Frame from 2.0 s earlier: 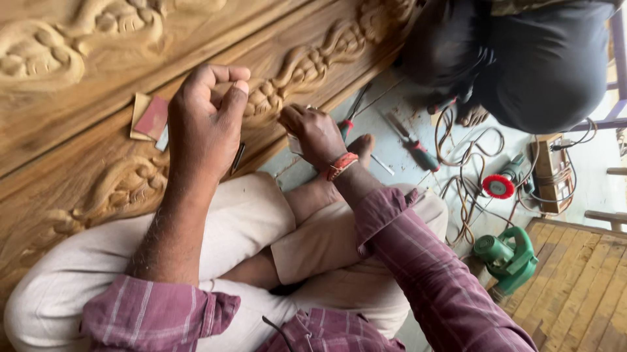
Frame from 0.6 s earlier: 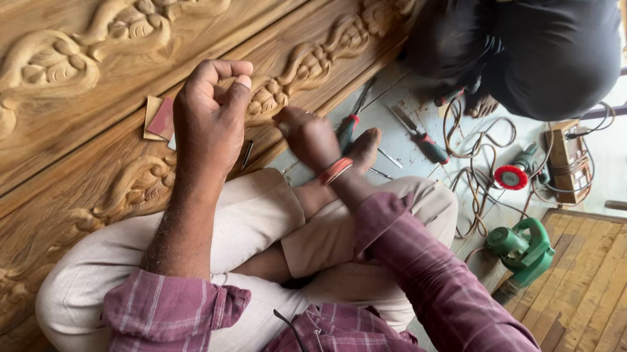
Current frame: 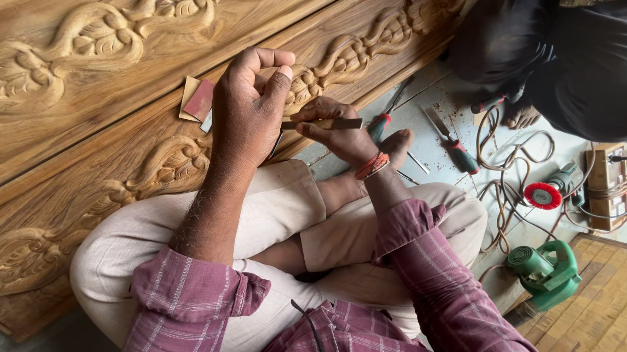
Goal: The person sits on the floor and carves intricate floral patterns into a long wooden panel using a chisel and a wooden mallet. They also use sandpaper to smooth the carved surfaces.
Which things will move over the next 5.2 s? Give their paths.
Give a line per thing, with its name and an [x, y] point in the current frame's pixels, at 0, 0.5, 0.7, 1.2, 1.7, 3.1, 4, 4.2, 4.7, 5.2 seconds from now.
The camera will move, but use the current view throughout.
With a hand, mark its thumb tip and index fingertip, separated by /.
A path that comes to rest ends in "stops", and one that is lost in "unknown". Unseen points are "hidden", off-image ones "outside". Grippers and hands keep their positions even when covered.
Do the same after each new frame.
flat metal chisel wrapped in sandpaper: [322, 124] [317, 111] [328, 109] [328, 112] [347, 88] [336, 62] [369, 43] [371, 36] [385, 26] [401, 33]
left hand: [287, 70]/[286, 62] [289, 74]/[288, 66] [288, 71]/[287, 62] [288, 73]/[287, 66] [261, 50]/[260, 39] [256, 45]/[256, 34] [264, 53]/[265, 40] [266, 53]/[267, 40] [267, 55]/[268, 42] [269, 57]/[270, 44]
right hand: [302, 129]/[300, 120] [301, 113]/[295, 104] [312, 107]/[307, 98] [321, 110]/[316, 104] [330, 86]/[327, 80] [323, 63]/[322, 61] [349, 51]/[348, 44] [349, 51]/[346, 45] [362, 32]/[360, 30] [383, 32]/[382, 29]

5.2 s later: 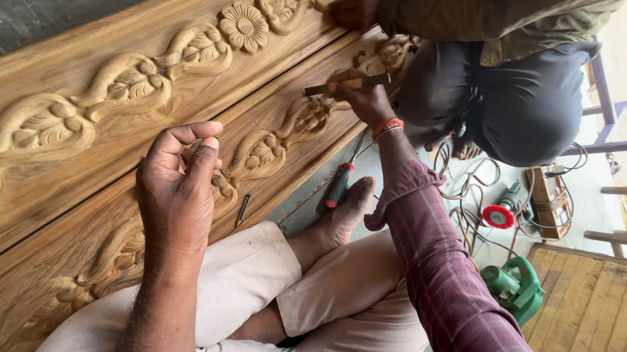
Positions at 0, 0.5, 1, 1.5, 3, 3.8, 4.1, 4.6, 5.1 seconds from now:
flat metal chisel wrapped in sandpaper: [347, 85] [346, 101] [352, 101] [352, 101] [336, 103] [283, 102] [307, 87] [268, 98] [295, 90]
left hand: [216, 142]/[216, 130] [219, 146]/[220, 135] [222, 145]/[223, 133] [222, 146]/[223, 134] [225, 150]/[227, 139] [213, 151]/[216, 141] [209, 150]/[212, 140] [200, 146]/[201, 136] [200, 147]/[201, 136]
right hand: [330, 86]/[329, 83] [326, 96]/[325, 94] [341, 95]/[340, 95] [339, 95]/[339, 94] [326, 94]/[333, 96] [291, 95]/[296, 91] [292, 92]/[297, 90] [267, 102]/[267, 96] [282, 104]/[288, 92]

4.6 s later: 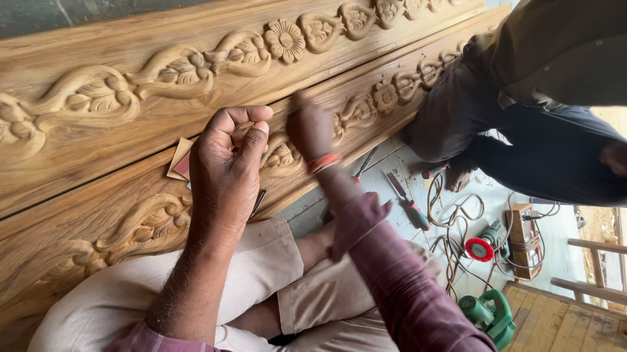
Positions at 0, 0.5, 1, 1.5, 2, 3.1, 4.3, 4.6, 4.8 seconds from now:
flat metal chisel wrapped in sandpaper: [301, 104] [325, 101] [335, 100] [330, 95] [326, 93] [381, 147] [371, 157] [362, 157] [368, 149]
left hand: [266, 126]/[267, 118] [265, 127]/[267, 118] [264, 128]/[265, 119] [264, 124]/[265, 116] [254, 119]/[255, 110] [258, 121]/[258, 112] [266, 121]/[267, 116] [281, 121]/[283, 115] [285, 122]/[287, 114]
right hand: [299, 107]/[301, 102] [311, 111]/[318, 102] [320, 103]/[325, 104] [313, 100]/[315, 95] [313, 99]/[313, 98] [371, 145]/[372, 144] [354, 154]/[352, 144] [345, 157]/[343, 154] [354, 150]/[354, 149]

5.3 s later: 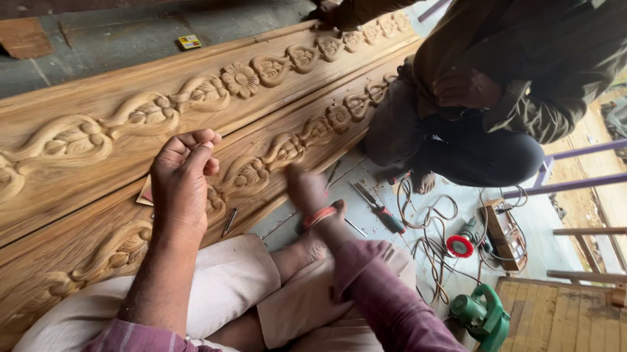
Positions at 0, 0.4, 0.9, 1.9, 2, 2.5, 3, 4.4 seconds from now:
flat metal chisel wrapped in sandpaper: [295, 174] [276, 178] [278, 168] [270, 204] [304, 176] [296, 171] [287, 173] [251, 213]
left hand: [205, 146]/[204, 139] [206, 148]/[207, 142] [201, 148]/[201, 140] [207, 146]/[206, 139] [203, 150]/[204, 145] [214, 213]/[213, 221] [164, 210]/[156, 216] [190, 190]/[180, 195]
right hand: [291, 169]/[295, 169] [278, 171]/[284, 171] [267, 175]/[268, 175] [273, 221]/[268, 207] [293, 185]/[290, 177] [290, 178]/[291, 170] [283, 187]/[283, 187] [250, 219]/[249, 215]

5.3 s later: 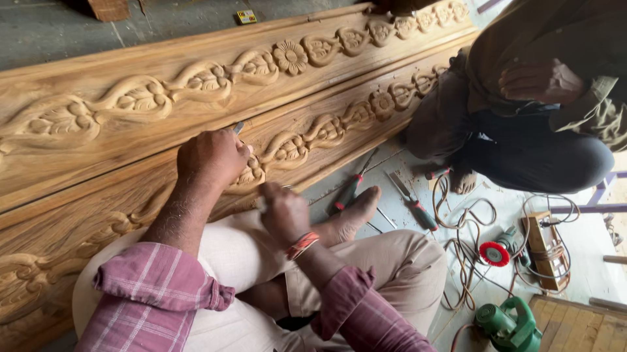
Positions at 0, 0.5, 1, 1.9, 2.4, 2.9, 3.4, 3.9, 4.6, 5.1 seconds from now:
flat metal chisel wrapped in sandpaper: [269, 194] [267, 191] [285, 168] [305, 164] [341, 154] [347, 142] [339, 160] [347, 149] [351, 142] [380, 141]
left hand: [247, 149]/[237, 152] [251, 152]/[240, 157] [249, 153]/[233, 155] [248, 152]/[236, 156] [252, 153]/[237, 155] [254, 156]/[240, 156] [251, 161]/[237, 163] [258, 157]/[245, 158] [259, 158]/[245, 157] [261, 162]/[248, 161]
right hand: [274, 201]/[268, 193] [277, 184]/[275, 182] [270, 171]/[268, 169] [286, 163]/[281, 158] [325, 161]/[321, 154] [334, 145]/[332, 142] [327, 155]/[324, 153] [334, 148]/[336, 145] [340, 146]/[343, 141] [371, 131]/[371, 131]

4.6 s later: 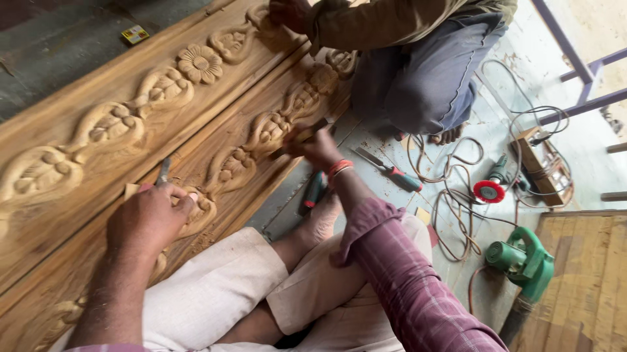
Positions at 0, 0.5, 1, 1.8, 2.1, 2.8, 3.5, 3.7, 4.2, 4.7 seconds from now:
flat metal chisel wrapped in sandpaper: [300, 139] [332, 125] [327, 132] [293, 127] [308, 112] [312, 131] [319, 129] [298, 164] [276, 190] [300, 156]
right hand: [289, 147]/[291, 141] [319, 119]/[320, 118] [308, 130]/[310, 124] [292, 126]/[294, 121] [304, 117]/[302, 113] [297, 141]/[297, 137] [312, 125]/[312, 124] [296, 167]/[293, 164] [282, 199]/[274, 191] [294, 158]/[296, 155]

